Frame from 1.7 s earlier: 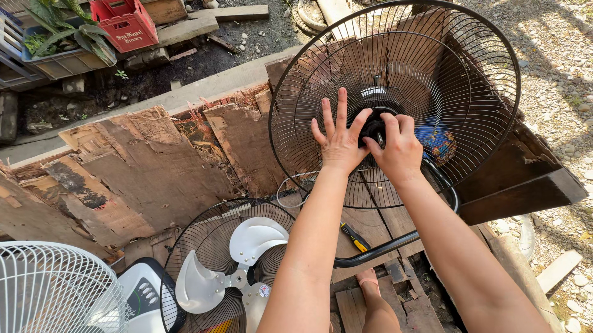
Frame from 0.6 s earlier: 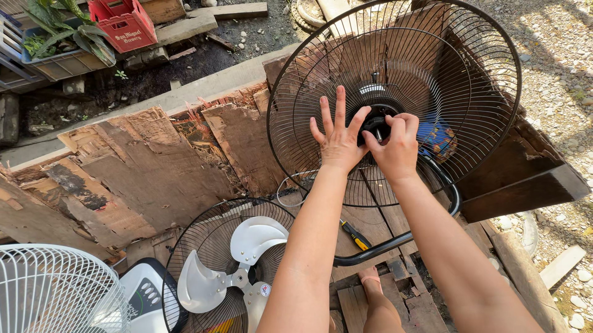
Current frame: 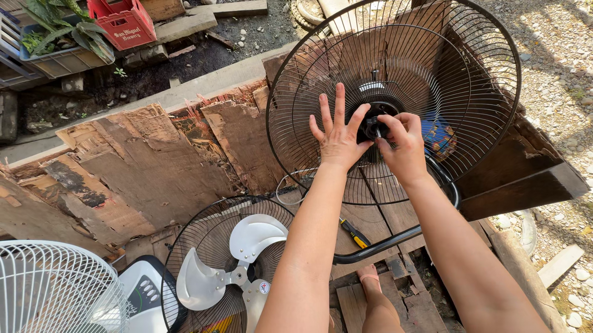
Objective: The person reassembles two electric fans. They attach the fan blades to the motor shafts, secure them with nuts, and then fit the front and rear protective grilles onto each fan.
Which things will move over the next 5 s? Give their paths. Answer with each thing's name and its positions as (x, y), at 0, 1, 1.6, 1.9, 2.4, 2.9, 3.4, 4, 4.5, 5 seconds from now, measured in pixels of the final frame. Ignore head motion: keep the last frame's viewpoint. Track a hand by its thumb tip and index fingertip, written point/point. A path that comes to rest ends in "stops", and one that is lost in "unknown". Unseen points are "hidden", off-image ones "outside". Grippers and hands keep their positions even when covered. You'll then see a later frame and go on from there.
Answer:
right hand: (380, 140)/(382, 116) (387, 129)/(390, 122) (382, 144)/(382, 113) (369, 141)/(394, 115) (376, 143)/(383, 117) (378, 148)/(389, 120) (383, 151)/(393, 128) (384, 150)/(390, 140) (382, 155)/(387, 133) (384, 146)/(386, 115)

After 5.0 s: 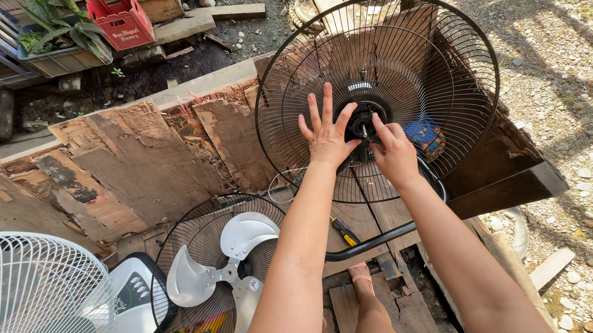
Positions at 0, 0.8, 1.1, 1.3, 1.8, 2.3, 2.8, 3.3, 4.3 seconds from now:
right hand: (372, 145)/(373, 115) (369, 140)/(373, 116) (363, 150)/(378, 139) (375, 146)/(371, 115) (373, 144)/(372, 121) (360, 144)/(374, 133) (358, 144)/(375, 129) (377, 131)/(369, 112) (359, 141)/(373, 111)

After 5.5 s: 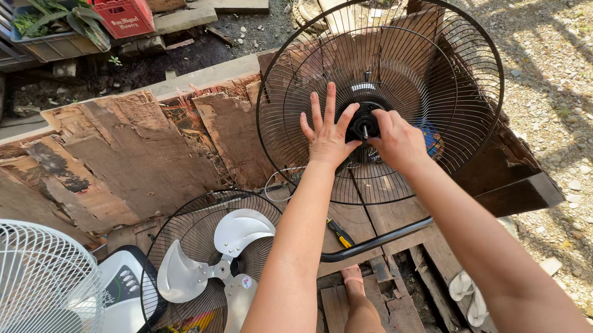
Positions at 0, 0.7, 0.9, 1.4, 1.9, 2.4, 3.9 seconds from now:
black plastic grille lock nut: (366, 126) (365, 128) (365, 127) (369, 135) (358, 141) (345, 141) (348, 133)
left hand: (359, 145)/(358, 104) (362, 148)/(356, 107) (355, 146)/(356, 107) (333, 153)/(353, 120) (324, 165)/(342, 129) (289, 97)/(280, 59) (298, 97)/(284, 45)
right hand: (370, 142)/(377, 115) (363, 139)/(370, 117) (360, 144)/(369, 116) (376, 147)/(377, 126) (371, 149)/(365, 131) (359, 133)/(354, 128) (347, 119)/(361, 148)

